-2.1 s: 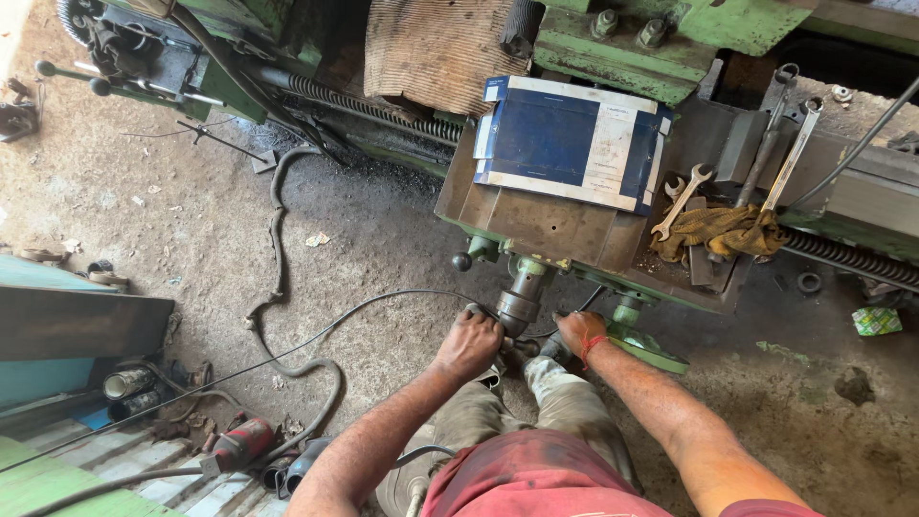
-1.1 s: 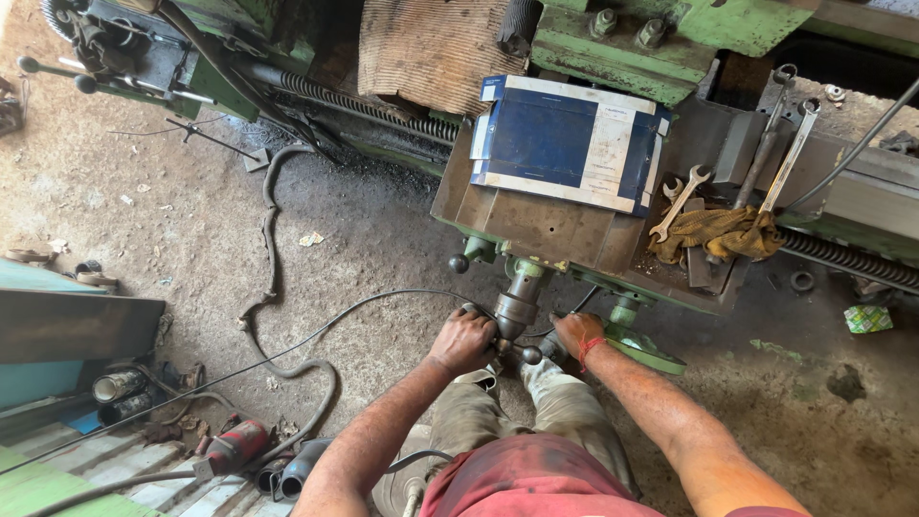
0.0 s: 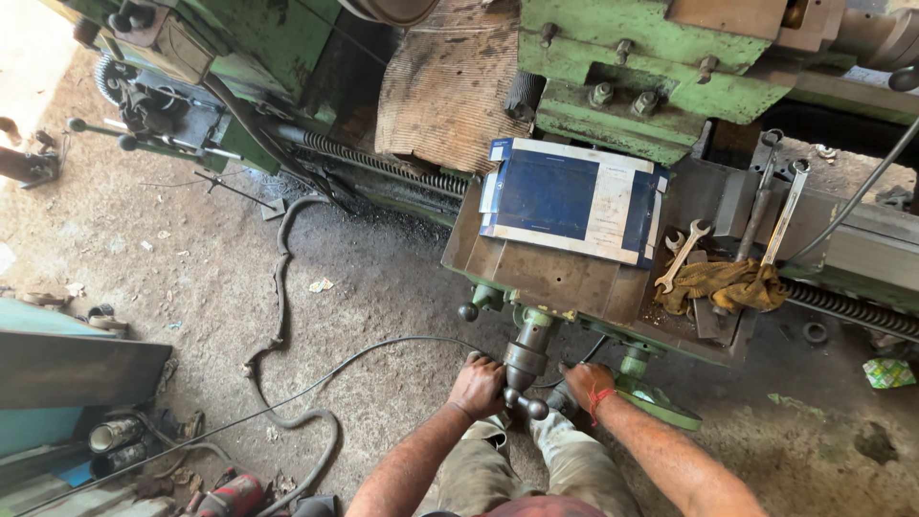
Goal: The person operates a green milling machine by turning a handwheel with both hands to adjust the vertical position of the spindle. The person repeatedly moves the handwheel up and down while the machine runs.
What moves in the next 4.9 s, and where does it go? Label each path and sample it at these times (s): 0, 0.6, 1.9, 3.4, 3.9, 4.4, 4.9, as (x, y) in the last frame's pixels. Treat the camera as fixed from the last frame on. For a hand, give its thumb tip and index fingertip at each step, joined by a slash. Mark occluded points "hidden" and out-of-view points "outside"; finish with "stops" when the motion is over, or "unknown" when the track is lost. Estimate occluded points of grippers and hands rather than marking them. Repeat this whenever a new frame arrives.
left hand: (505, 393)/(499, 381) (507, 393)/(504, 380) (534, 404)/(506, 395) (509, 399)/(507, 382) (502, 398)/(515, 391) (498, 395)/(520, 389) (497, 379)/(519, 392)

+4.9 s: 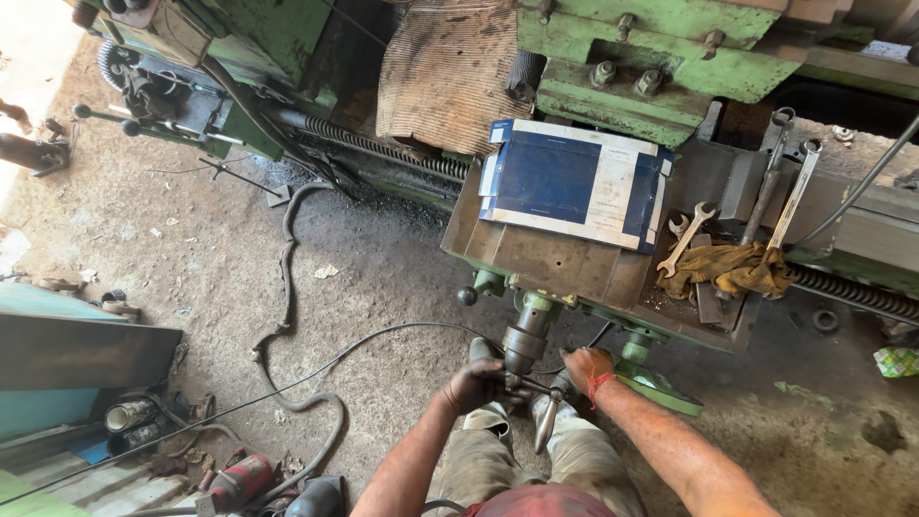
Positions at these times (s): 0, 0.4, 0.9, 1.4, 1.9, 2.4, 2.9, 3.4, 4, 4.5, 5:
left hand: (498, 360)/(521, 374) (537, 379)/(556, 407) (530, 378)/(561, 407) (529, 378)/(558, 408) (526, 377)/(558, 414) (553, 399)/(548, 422) (542, 418)/(496, 363) (526, 417)/(511, 384) (517, 418)/(509, 389) (510, 417)/(512, 389) (503, 417)/(511, 379)

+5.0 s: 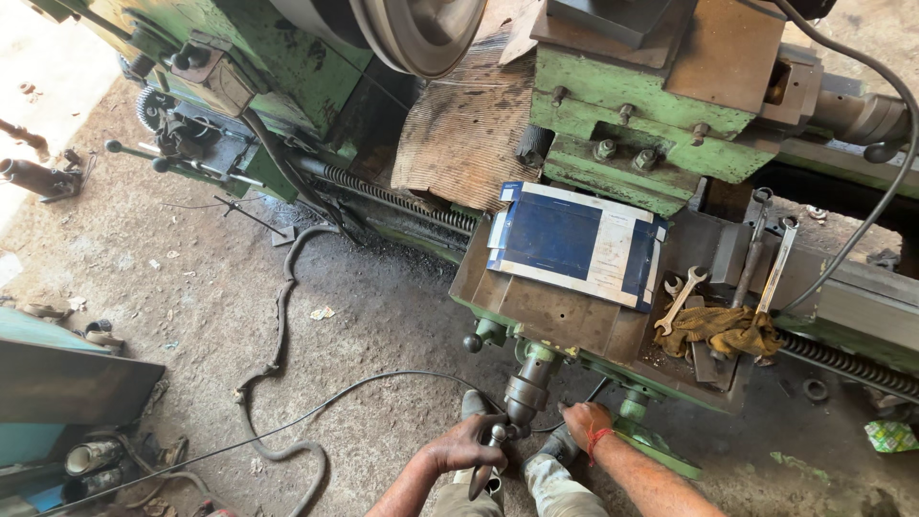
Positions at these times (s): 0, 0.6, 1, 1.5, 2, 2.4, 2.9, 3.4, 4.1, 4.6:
left hand: (500, 463)/(508, 425) (488, 452)/(506, 423) (484, 452)/(499, 421) (479, 445)/(492, 422) (479, 441)/(500, 422) (482, 431)/(486, 412) (479, 422)/(485, 415) (480, 422)/(484, 413) stops

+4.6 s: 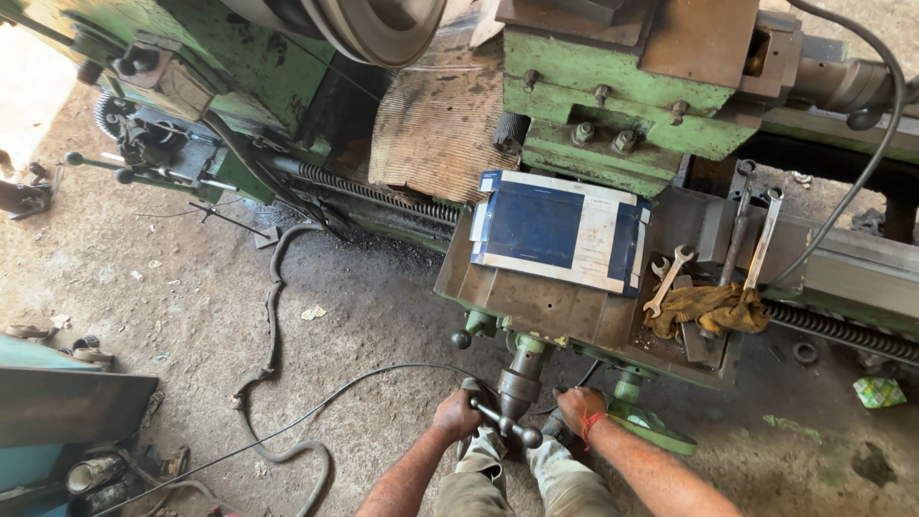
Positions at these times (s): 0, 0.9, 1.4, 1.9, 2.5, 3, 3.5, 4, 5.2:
steel ball crank handle: (505, 424) (504, 424) (504, 426) (502, 416) (504, 422) (505, 422) (500, 423) (497, 425) (532, 470)
left hand: (478, 412)/(482, 400) (491, 414)/(475, 407) (531, 436)/(487, 399) (531, 433)/(496, 408) (525, 434)/(498, 414) (525, 437)/(497, 413) (516, 432)/(497, 414) (509, 430)/(494, 410) (538, 478)/(532, 451)
right hand: (559, 397)/(558, 392) (553, 392)/(561, 396) (547, 396)/(558, 403) (548, 390)/(561, 402) (551, 398)/(555, 397) (548, 400)/(559, 407) (549, 394)/(566, 406) (548, 397)/(558, 403) (574, 424)/(583, 435)

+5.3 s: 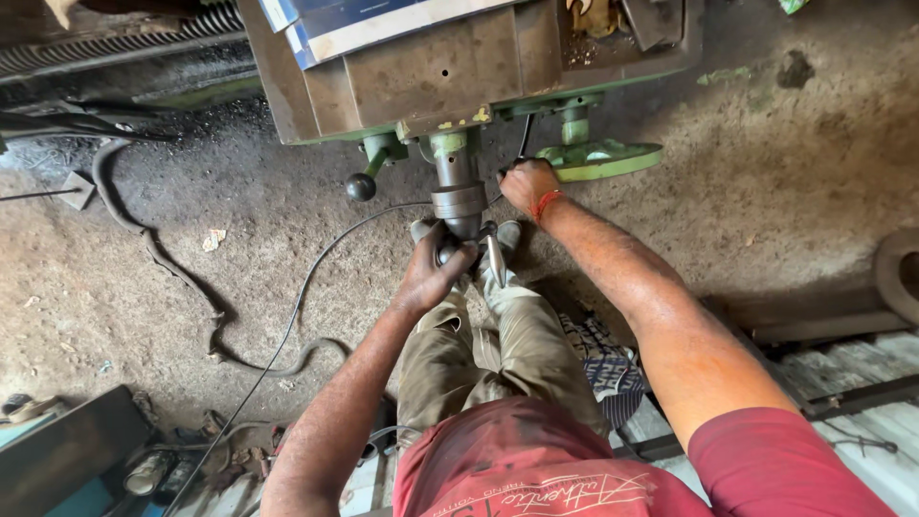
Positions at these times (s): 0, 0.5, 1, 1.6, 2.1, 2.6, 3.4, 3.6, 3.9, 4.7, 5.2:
steel ball crank handle: (465, 246) (458, 247) (459, 248) (447, 236) (442, 232) (442, 236) stops
left hand: (473, 248)/(460, 228) (453, 257)/(447, 227) (446, 259)/(451, 230) (428, 240)/(441, 205) (418, 243)/(445, 202) (416, 244)/(447, 205) (450, 225)/(416, 240) (451, 224)/(418, 239) (452, 224)/(422, 237) (451, 224)/(437, 222) (453, 212)/(424, 207)
right hand: (499, 179)/(515, 185) (493, 183)/(500, 184) (497, 185)/(500, 187) (485, 179)/(497, 184) (484, 173)/(492, 173) (486, 173)/(493, 175) (480, 176)/(487, 177) (484, 176)/(489, 178) (487, 177)/(491, 179) stops

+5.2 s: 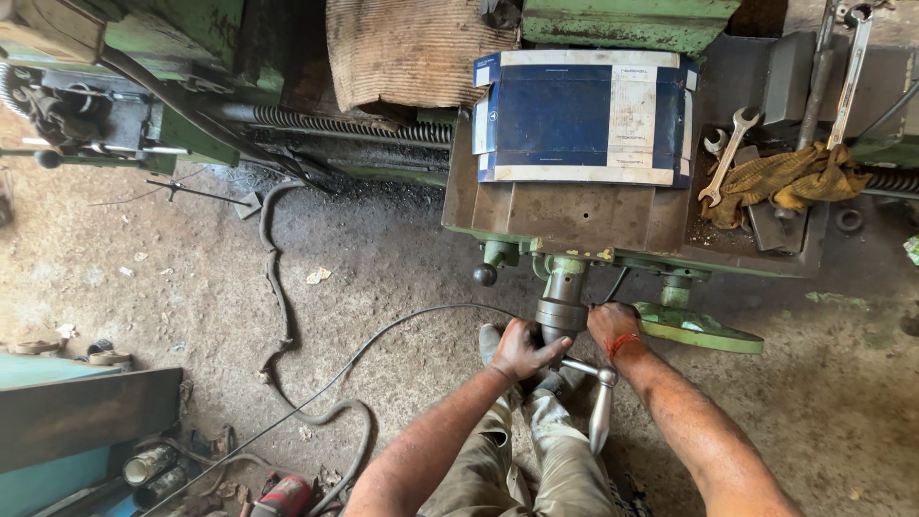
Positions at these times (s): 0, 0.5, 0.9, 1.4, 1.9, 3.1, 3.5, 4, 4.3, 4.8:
steel ball crank handle: (557, 359) (561, 359) (559, 360) (559, 363) (558, 361) (563, 376) (556, 375) (547, 372) stops
left hand: (573, 340)/(545, 322) (583, 352)/(609, 373) (579, 353)/(604, 385) (625, 392)/(607, 408) (606, 393)/(584, 401) (573, 401)/(558, 367) (564, 402)/(554, 370) (550, 400)/(548, 351) (543, 400)/(540, 348) (529, 392)/(541, 351)

